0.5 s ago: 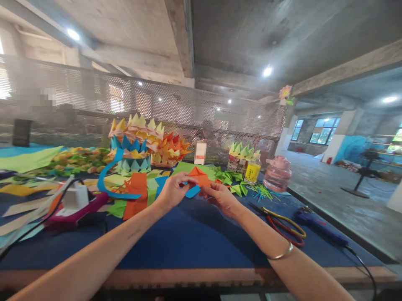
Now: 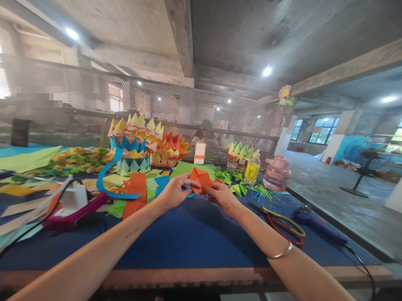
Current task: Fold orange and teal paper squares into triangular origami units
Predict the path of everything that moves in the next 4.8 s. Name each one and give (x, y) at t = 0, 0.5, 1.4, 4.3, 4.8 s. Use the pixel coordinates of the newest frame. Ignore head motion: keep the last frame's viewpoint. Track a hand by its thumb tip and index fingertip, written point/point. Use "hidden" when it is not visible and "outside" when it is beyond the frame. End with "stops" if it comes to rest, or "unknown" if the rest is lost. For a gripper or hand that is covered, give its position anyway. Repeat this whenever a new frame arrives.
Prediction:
right hand: (201, 186)/(199, 187) (199, 189)/(197, 190) (196, 192)/(195, 195) (206, 187)/(200, 178) (199, 188)/(199, 188)

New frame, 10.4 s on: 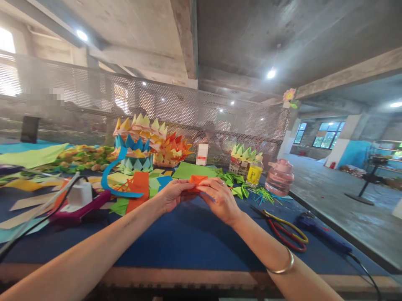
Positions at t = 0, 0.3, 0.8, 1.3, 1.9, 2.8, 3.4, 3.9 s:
left hand: (196, 179)/(198, 180) (196, 181)/(198, 182) (198, 180)/(200, 183) (199, 182)/(201, 183) (201, 185)/(204, 185) (204, 184)/(207, 185) (201, 182)/(204, 183) (199, 180)/(202, 182)
right hand: (200, 193)/(194, 189) (201, 193)/(194, 195) (200, 192)/(198, 192) (200, 192)/(199, 194) (201, 188)/(206, 193) (202, 185)/(208, 191) (202, 186)/(214, 175) (200, 188)/(207, 179)

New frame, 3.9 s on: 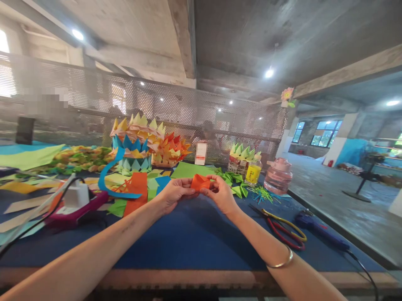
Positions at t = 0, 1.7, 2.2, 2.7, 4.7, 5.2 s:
orange folded origami paper: (200, 183) (201, 184) (200, 184) (200, 184) (204, 192) (204, 194)
right hand: (199, 188)/(206, 178) (202, 184)/(206, 190) (201, 184)/(205, 188) (200, 187)/(209, 175) (200, 186)/(199, 184) (200, 186)/(199, 187)

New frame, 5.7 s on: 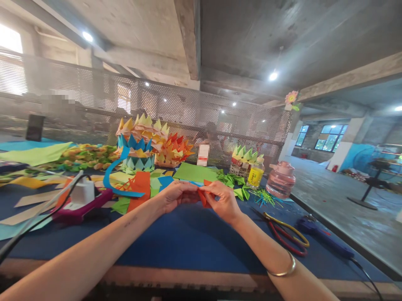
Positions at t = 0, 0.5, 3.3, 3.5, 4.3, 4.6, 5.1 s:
orange folded origami paper: (204, 195) (204, 194) (202, 193) (204, 192) (208, 184) (206, 187) (203, 190)
right hand: (205, 191)/(196, 190) (206, 190)/(198, 187) (202, 187)/(200, 191) (204, 184)/(201, 190) (206, 184)/(205, 184) (202, 187)/(201, 186) (203, 187)/(203, 182)

